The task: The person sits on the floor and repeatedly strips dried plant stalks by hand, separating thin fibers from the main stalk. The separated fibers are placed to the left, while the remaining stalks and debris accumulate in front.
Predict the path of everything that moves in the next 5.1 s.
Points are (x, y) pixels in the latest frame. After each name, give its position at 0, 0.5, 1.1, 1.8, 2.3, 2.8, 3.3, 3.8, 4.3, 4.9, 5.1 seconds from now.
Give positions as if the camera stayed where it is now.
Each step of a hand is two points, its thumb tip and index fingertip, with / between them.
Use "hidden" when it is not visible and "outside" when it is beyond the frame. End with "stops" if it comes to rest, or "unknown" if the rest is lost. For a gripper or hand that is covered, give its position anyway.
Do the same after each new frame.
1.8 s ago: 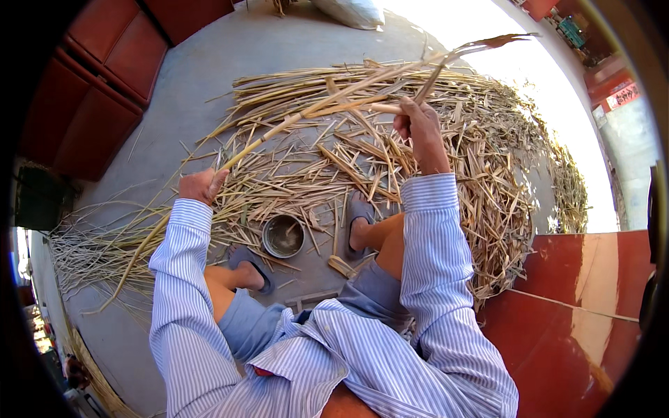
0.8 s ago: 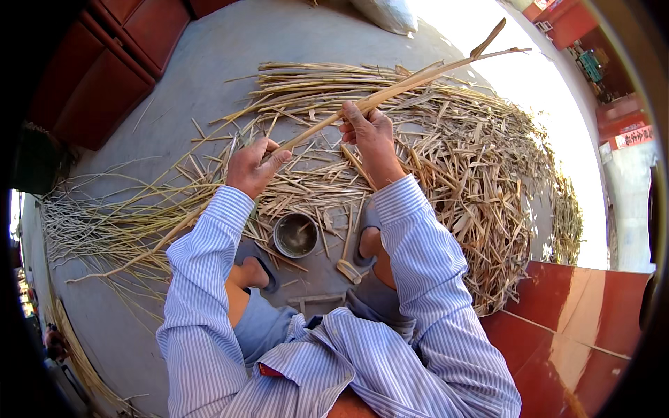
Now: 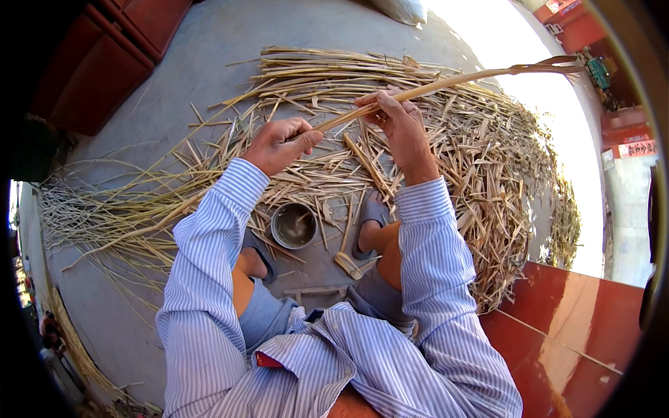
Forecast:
long dried stalk with thin crooked tip: (267, 153) (279, 146) (254, 174) (295, 139) (285, 181) (267, 174) (263, 181) (293, 158) (226, 203) (204, 237) (202, 230)
left hand: (320, 137)/(309, 142) (331, 126)/(322, 128) (280, 110)/(263, 103) (294, 145)/(276, 156) (276, 187)/(259, 199) (271, 180)/(251, 187) (258, 193)/(235, 197) (294, 158)/(283, 172) (303, 171)/(283, 175) (317, 190)/(306, 192) (308, 191)/(293, 193)
right hand: (391, 88)/(366, 99) (413, 101)/(400, 100) (413, 95)/(402, 86) (482, 105)/(471, 106) (469, 98)/(462, 93) (459, 95)/(456, 102) (479, 101)/(472, 94) (472, 95)/(464, 99) (460, 108)/(458, 119) (444, 117)/(454, 129) (439, 123)/(452, 129)

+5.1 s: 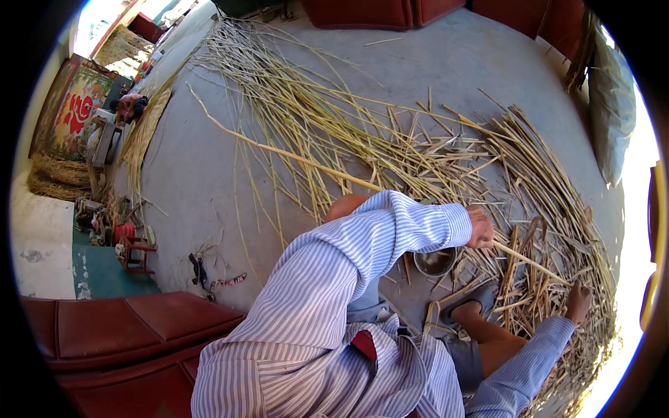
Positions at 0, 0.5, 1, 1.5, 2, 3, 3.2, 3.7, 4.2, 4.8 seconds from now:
long dried stalk with thin crooked tip: (374, 188) (468, 224) (489, 222) (483, 223) (469, 224) (387, 115) (357, 132) hidden hidden hidden
bunch of dried leaf husks: (528, 261) (528, 261) (528, 261) (528, 261) (528, 261) (528, 261) (528, 261) (528, 261) (534, 256) (565, 328)
left hand: (488, 247)/(476, 238) (487, 244)/(472, 232) (492, 233)/(473, 220) (486, 234)/(465, 219) (468, 231)/(467, 222) (475, 208)/(472, 198) (479, 219)/(473, 209) (459, 217)/(461, 210) (447, 235)/(463, 217) (452, 222)/(464, 206)
right hand: (579, 279)/(580, 290) (577, 286)/(575, 294) (602, 298)/(600, 295) (603, 296)/(603, 286) (598, 297)/(590, 294) (534, 204)/(526, 203) (479, 177)/(469, 176) (464, 173)/(462, 182) (507, 270)/(509, 260) (538, 238)/(540, 235)

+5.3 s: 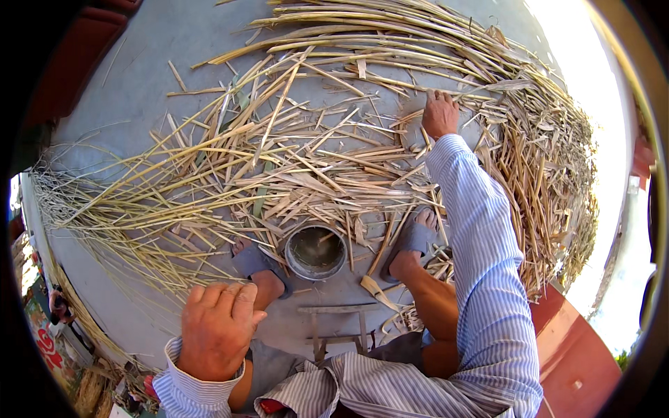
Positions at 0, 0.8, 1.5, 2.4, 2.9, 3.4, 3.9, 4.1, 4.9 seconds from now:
long dried stalk with leaf sheaths: (434, 92) (510, 121) (532, 284) (540, 232) (494, 170) (505, 236) (463, 173) (471, 203) (548, 208)
left hand: (260, 319)/(251, 288) (270, 319)/(263, 297) (359, 360)/(299, 309) (387, 334)/(332, 317) (139, 354)/(120, 314) (205, 368)/(152, 314) unknown
right hand: (429, 105)/(429, 91) (498, 123)/(501, 117) (553, 253)/(539, 250) (559, 196)/(538, 190) (539, 175)/(525, 165) (538, 176)/(523, 170) (503, 174)/(487, 176) (481, 194)/(453, 195) (570, 198)/(552, 187)

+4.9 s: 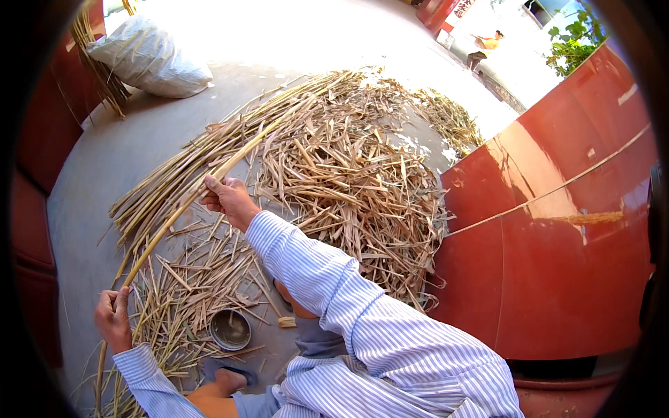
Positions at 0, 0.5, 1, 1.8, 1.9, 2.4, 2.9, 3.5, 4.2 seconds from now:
long dried stalk with leaf sheaths: (193, 196) (187, 213) (162, 237) (152, 256) (154, 253) (158, 247) (165, 240) (163, 239) (140, 282)
left hand: (120, 287)/(116, 303) (122, 290)/(115, 302) (140, 291)/(129, 291) (114, 322)/(105, 330) (112, 329)/(103, 336) (139, 291)/(132, 296) (115, 330)/(117, 343) (122, 320)/(115, 326) (134, 311)/(133, 316)
right hand: (208, 176)/(203, 185) (218, 186)/(214, 191) (176, 212)/(174, 219) (215, 170)/(211, 176) (222, 163)/(219, 170) (175, 204)/(171, 214) (232, 155)/(223, 158) (210, 168)/(208, 179) (172, 186)/(171, 194)

